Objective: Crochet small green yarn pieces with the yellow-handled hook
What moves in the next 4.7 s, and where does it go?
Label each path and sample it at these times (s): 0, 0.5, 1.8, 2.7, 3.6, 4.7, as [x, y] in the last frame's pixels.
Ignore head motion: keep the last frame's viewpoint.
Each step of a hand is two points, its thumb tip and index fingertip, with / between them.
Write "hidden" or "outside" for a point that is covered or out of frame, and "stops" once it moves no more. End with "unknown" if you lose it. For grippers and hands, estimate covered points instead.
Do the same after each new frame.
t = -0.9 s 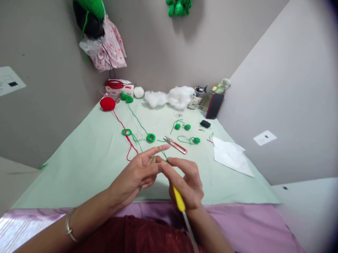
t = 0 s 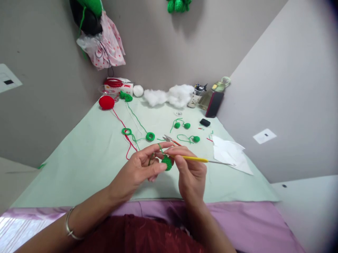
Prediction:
yellow-handled crochet hook: [195, 159] [206, 158] [183, 189] [208, 169] [176, 192] [204, 179]
small green crochet piece: [167, 162] [162, 164] [161, 166] [163, 165] [162, 161] [161, 161]
small coil of green yarn: [126, 131] [126, 131] [128, 134] [130, 136] [132, 140] [135, 141]
left hand: [168, 161]/[172, 143] [165, 162]/[169, 147] [165, 155]/[169, 145] [164, 162]/[169, 149] [167, 157]/[170, 145] [165, 161]/[166, 148]
right hand: [180, 154]/[171, 155] [188, 156]/[177, 159] [171, 165]/[165, 159] [185, 163]/[174, 163] [170, 165]/[165, 159] [179, 170]/[171, 164]

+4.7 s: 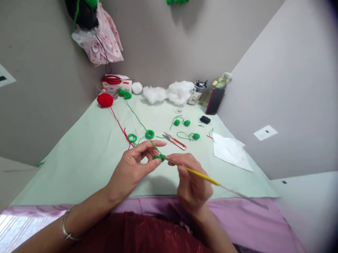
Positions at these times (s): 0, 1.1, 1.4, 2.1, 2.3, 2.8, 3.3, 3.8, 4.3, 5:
yellow-handled crochet hook: [203, 176] [197, 158] [198, 152] [208, 167] [196, 165] [199, 151] [174, 190] [207, 160] [199, 152] [194, 191]
small green crochet piece: [160, 158] [163, 161] [161, 162] [159, 157] [163, 160] [164, 164] [160, 158] [158, 155] [162, 162] [160, 157]
small coil of green yarn: [132, 138] [134, 142] [134, 142] [135, 146] [135, 146] [136, 150] [137, 150] hidden hidden [140, 161]
left hand: [164, 158]/[165, 145] [163, 157]/[166, 142] [163, 159]/[167, 144] [164, 155]/[167, 143] [167, 159]/[169, 144] [169, 163]/[172, 147] [166, 153]/[167, 139] [164, 151]/[166, 140] [164, 157]/[168, 143] [161, 158]/[163, 143]
right hand: [178, 167]/[169, 161] [181, 154]/[173, 155] [184, 153]/[175, 155] [183, 160]/[174, 158] [177, 158]/[169, 156] [187, 152]/[177, 157] [171, 162]/[163, 158] [183, 156]/[175, 154] [186, 151]/[176, 154] [174, 170]/[166, 167]

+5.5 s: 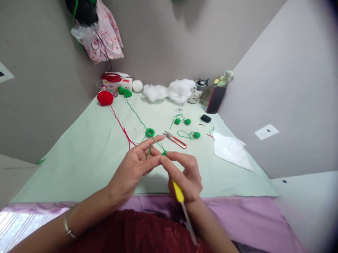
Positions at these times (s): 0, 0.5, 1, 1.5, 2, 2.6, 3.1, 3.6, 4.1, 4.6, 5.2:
yellow-handled crochet hook: [178, 193] [199, 162] [197, 160] [202, 150] [190, 194] [201, 158] [198, 157] [204, 156] [182, 195] [178, 185] [200, 150]
small green crochet piece: [164, 155] [164, 159] [163, 157] [161, 161] [161, 156] [162, 158] [163, 161] [159, 159] [161, 165] [159, 156] [165, 161]
left hand: [167, 156]/[166, 138] [169, 156]/[170, 140] [168, 155]/[171, 143] [162, 156]/[168, 145] [165, 157]/[167, 143] [166, 156]/[168, 142] [166, 156]/[170, 141] [162, 160]/[168, 144] [167, 158]/[169, 144] [167, 154]/[167, 138] [164, 156]/[173, 147]
right hand: [170, 165]/[161, 160] [175, 156]/[168, 152] [180, 154]/[172, 152] [189, 151]/[178, 153] [170, 168]/[162, 161] [179, 153]/[170, 151] [182, 154]/[174, 153] [186, 154]/[175, 156] [172, 168]/[162, 162] [168, 162]/[161, 156] [187, 149]/[177, 151]

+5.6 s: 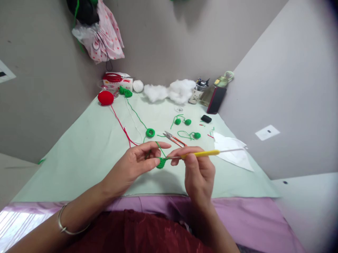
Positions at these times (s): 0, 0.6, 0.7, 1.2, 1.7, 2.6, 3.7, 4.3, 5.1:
yellow-handled crochet hook: [205, 153] [206, 156] [199, 158] [209, 155] [200, 151] [213, 161] [201, 150] [195, 186] [200, 159]
left hand: [162, 158]/[169, 147] [167, 155]/[170, 141] [169, 158]/[171, 142] [165, 153]/[172, 143] [165, 161]/[170, 143] [165, 154]/[167, 139] [162, 158]/[168, 145] [167, 156]/[170, 143] [166, 155]/[170, 142]
right hand: [189, 154]/[177, 156] [188, 154]/[179, 155] [183, 153]/[174, 153] [189, 154]/[179, 154] [187, 150]/[178, 153] [188, 158]/[178, 156] [188, 150]/[177, 154] [177, 166]/[168, 161] [183, 154]/[174, 155]

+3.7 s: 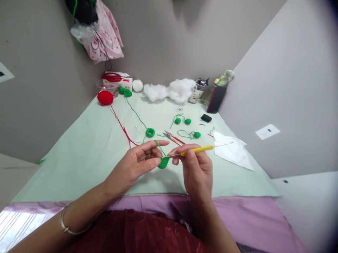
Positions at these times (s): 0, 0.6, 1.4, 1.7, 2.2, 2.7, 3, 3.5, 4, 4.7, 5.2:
yellow-handled crochet hook: [201, 150] [194, 186] [200, 158] [199, 149] [175, 192] [193, 175] [209, 158] [202, 150] [181, 191] [210, 165] [201, 149]
small green crochet piece: [164, 162] [164, 162] [162, 160] [163, 161] [163, 158] [163, 158] [159, 156] [164, 163] [163, 163] [159, 156] [165, 161]
left hand: [162, 158]/[168, 144] [166, 155]/[169, 142] [165, 155]/[170, 141] [163, 158]/[169, 142] [167, 156]/[168, 139] [169, 156]/[170, 139] [166, 153]/[171, 144] [164, 161]/[170, 145] [166, 155]/[169, 143] [166, 153]/[170, 144] [165, 160]/[170, 145]
right hand: [187, 150]/[177, 153] [176, 165]/[167, 160] [182, 154]/[173, 154] [186, 150]/[175, 152] [170, 168]/[161, 161] [172, 160]/[165, 155] [185, 155]/[177, 153] [189, 150]/[178, 154] [171, 166]/[163, 161] [183, 158]/[175, 155] [189, 149]/[179, 153]

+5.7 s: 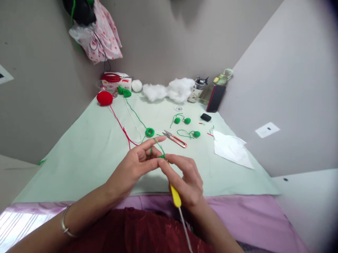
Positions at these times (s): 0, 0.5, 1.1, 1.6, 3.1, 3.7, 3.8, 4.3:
yellow-handled crochet hook: [176, 196] [196, 159] [198, 156] [204, 159] [212, 161] [177, 189] [200, 179] [199, 153]
left hand: [167, 158]/[168, 141] [168, 159]/[169, 141] [167, 162]/[173, 148] [161, 162]/[166, 145] [160, 155]/[164, 140] [167, 156]/[171, 143] [164, 152]/[171, 144] [168, 160]/[171, 144]
right hand: [168, 169]/[159, 162] [175, 156]/[166, 153] [179, 153]/[172, 153] [184, 156]/[174, 156] [192, 156]/[182, 157] [171, 164]/[165, 158] [180, 162]/[174, 157] [186, 151]/[177, 153]

